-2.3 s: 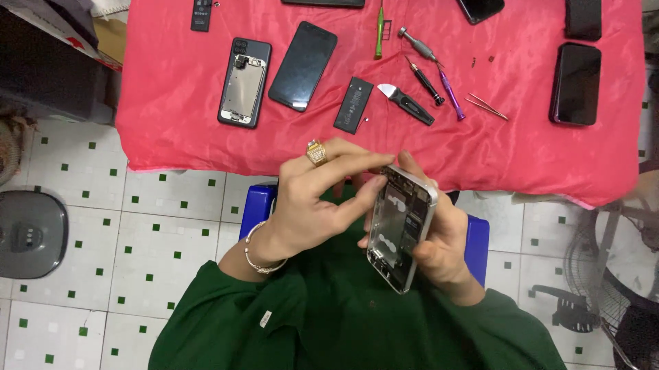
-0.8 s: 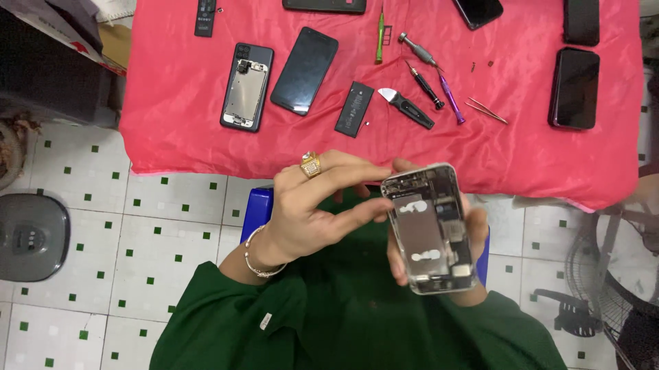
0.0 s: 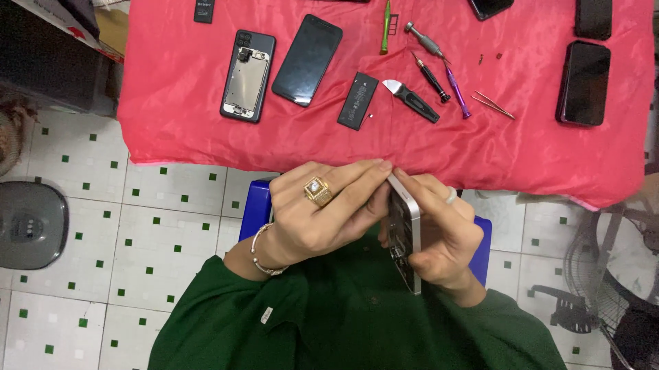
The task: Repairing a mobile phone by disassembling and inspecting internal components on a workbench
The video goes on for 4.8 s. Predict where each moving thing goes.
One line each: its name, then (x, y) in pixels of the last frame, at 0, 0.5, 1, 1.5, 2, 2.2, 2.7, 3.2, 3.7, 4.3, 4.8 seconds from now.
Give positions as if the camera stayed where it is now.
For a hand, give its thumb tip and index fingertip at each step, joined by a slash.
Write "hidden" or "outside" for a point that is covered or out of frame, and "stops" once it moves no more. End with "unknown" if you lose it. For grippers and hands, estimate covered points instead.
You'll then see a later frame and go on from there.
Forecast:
opened silver phone with exposed internals: (405, 232) (410, 233) (410, 232) (413, 231) (415, 227) (416, 222) (413, 215) (419, 198) (436, 205) (432, 219) (446, 221)
left hand: (391, 183)/(387, 165) (389, 184)/(387, 167) (382, 175)/(383, 170) (384, 179)/(381, 171) (380, 174)/(382, 167) (378, 171)/(380, 164) (383, 166)/(377, 157) (377, 152)/(381, 150) (386, 162)/(391, 151) (388, 170)/(391, 158) (390, 176)/(390, 163)
right hand: (416, 262)/(402, 176) (433, 253)/(397, 173) (438, 245)/(399, 169) (444, 238)/(400, 170) (447, 233)/(398, 166) (448, 222)/(395, 161) (446, 213)/(393, 155) (452, 167)/(379, 160) (488, 187)/(406, 129) (491, 211)/(410, 146) (499, 197)/(407, 158)

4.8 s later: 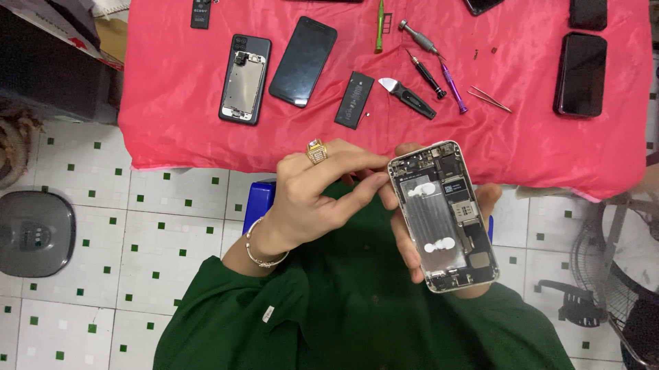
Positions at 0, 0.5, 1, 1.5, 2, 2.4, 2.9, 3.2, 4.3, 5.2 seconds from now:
opened silver phone with exposed internals: (443, 217) (416, 224) (401, 223) (403, 222) (404, 213) (417, 202) (416, 200) (417, 197) (384, 174) (379, 181)
left hand: (386, 174)/(385, 160) (384, 172)/(383, 155) (383, 169)/(378, 160) (379, 166)/(378, 159) (374, 161)/(376, 150) (385, 175)/(385, 154) (387, 184)/(392, 153) (391, 183)/(395, 158) (399, 173)/(403, 154) (398, 180)/(399, 162)
right hand: (494, 191)/(403, 156) (454, 224)/(401, 151) (424, 250)/(398, 160) (428, 243)/(395, 157) (435, 223)/(391, 146) (460, 196)/(403, 141) (451, 199)/(405, 137) (458, 198)/(402, 149) (411, 183)/(374, 143) (409, 184)/(382, 156)

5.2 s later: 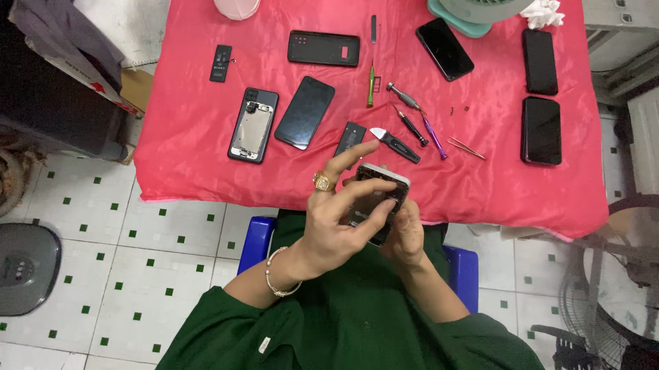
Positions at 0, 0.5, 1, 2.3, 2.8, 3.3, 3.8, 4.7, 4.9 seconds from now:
opened silver phone with exposed internals: (374, 203) (380, 204) (386, 202) (363, 196) (370, 199) (372, 196) (359, 208) (379, 213) (383, 213)
left hand: (391, 200)/(391, 183) (391, 197)/(393, 173) (402, 203)/(404, 172) (344, 180)/(379, 135) (360, 204)/(388, 156) (366, 211)/(395, 164) (333, 184)/(380, 147) (364, 211)/(402, 171) (371, 219)/(406, 178)
right hand: (399, 206)/(376, 183) (399, 196)/(371, 181) (412, 189)/(373, 181) (397, 166)/(396, 142) (391, 167)/(391, 147) (389, 170)/(388, 153) (393, 179)/(390, 151) (402, 191)/(403, 166) (407, 191)/(404, 172)

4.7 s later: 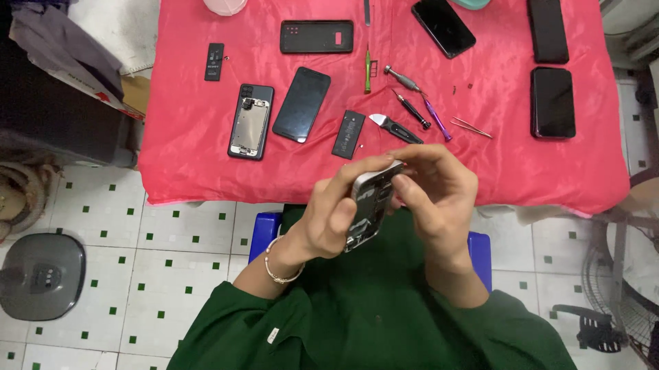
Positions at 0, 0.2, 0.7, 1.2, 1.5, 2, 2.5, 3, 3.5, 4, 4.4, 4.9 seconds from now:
opened silver phone with exposed internals: (371, 205) (374, 204) (378, 199) (377, 200) (378, 197) (368, 207) (360, 208) (381, 194) (364, 199) (356, 203) (358, 203) (365, 212)
left hand: (352, 204)/(391, 159) (360, 212)/(396, 167) (361, 220)/(397, 176) (362, 214)/(395, 173) (365, 215)/(397, 173) (345, 196)/(390, 154) (336, 180)/(382, 149) (372, 214)/(403, 167) (341, 180)/(383, 140) (324, 168)/(367, 133) (323, 173)/(365, 137) (337, 184)/(377, 154)
right hand: (393, 180)/(393, 154) (397, 180)/(395, 160) (399, 180)/(391, 166) (398, 174)/(391, 162) (399, 174)/(394, 165) (394, 186)/(390, 162) (394, 190)/(391, 159) (399, 171)/(392, 152) (397, 168)/(397, 134) (396, 195)/(397, 161) (399, 195)/(400, 164) (402, 221)/(421, 173)

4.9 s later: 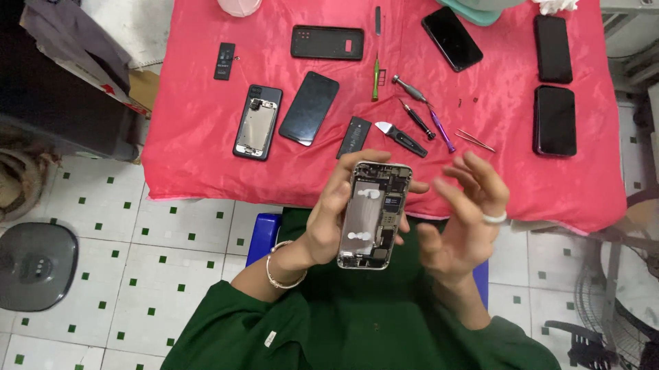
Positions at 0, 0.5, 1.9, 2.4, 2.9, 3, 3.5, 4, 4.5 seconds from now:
opened silver phone with exposed internals: (374, 216) (383, 214) (361, 200) (373, 171) (394, 174) (398, 179) (401, 198) (397, 207) (399, 206)
left hand: (348, 186)/(388, 159) (357, 199)/(399, 165) (340, 155)/(381, 134) (351, 171)/(359, 126) (363, 172)/(368, 134) (362, 178)/(370, 141) (362, 200)/(365, 172) (362, 203)/(364, 185) (363, 201)/(365, 185)
right hand: (411, 226)/(431, 180) (389, 261)/(395, 184) (413, 203)/(407, 191) (376, 214)/(385, 148) (376, 209)/(409, 142) (376, 212)/(413, 145) (385, 222)/(428, 171) (389, 225)/(437, 188) (393, 221)/(440, 186)

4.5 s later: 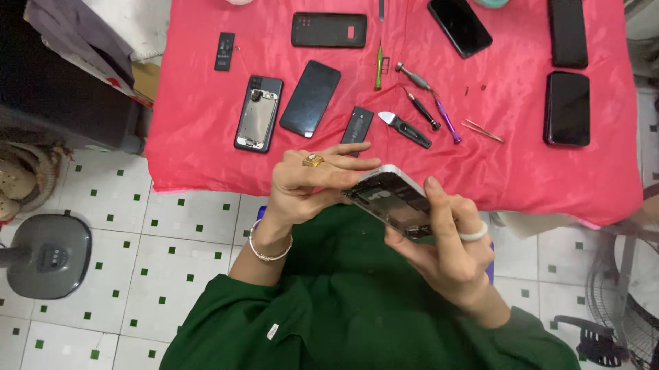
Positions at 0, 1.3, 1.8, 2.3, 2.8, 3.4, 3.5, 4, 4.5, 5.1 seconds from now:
opened silver phone with exposed internals: (394, 201) (393, 182) (392, 177) (396, 176) (388, 156) (399, 189) (399, 191) (396, 168) stops
left hand: (357, 196)/(358, 181) (360, 183)/(364, 151) (359, 181)/(364, 148) (361, 173)/(363, 136) (362, 143)/(388, 136) (370, 168)/(394, 156) (368, 169)/(394, 158) (361, 169)/(388, 142) (356, 163)/(380, 135) (359, 163)/(382, 145)
right hand: (389, 217)/(436, 181) (371, 210)/(410, 149) (372, 210)/(411, 147) (372, 199)/(417, 144) (393, 198)/(422, 145) (397, 236)/(430, 180) (396, 238)/(430, 182) (415, 193)/(427, 154) (409, 199)/(425, 153) outside

